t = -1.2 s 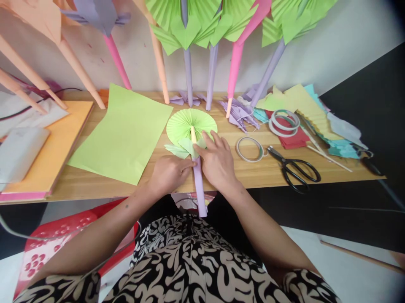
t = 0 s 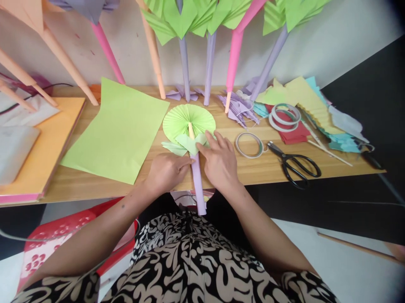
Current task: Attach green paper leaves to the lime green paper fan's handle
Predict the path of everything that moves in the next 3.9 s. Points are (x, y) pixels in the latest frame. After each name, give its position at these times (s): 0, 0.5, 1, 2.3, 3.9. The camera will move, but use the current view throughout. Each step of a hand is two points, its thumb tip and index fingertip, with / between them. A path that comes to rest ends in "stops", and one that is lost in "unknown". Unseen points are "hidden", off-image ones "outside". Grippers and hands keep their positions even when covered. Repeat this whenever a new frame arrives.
lime green paper fan with purple handle and pale green leaves: (191, 135) (190, 135) (190, 134) outside (183, 30)
left hand: (186, 159)/(192, 162) (186, 159)/(192, 162) (184, 160)/(193, 161) (175, 85)/(186, 94) (181, 108)/(192, 121)
right hand: (205, 154)/(196, 148) (203, 155)/(195, 153) (213, 145)/(198, 136) (216, 99)/(211, 89) unknown

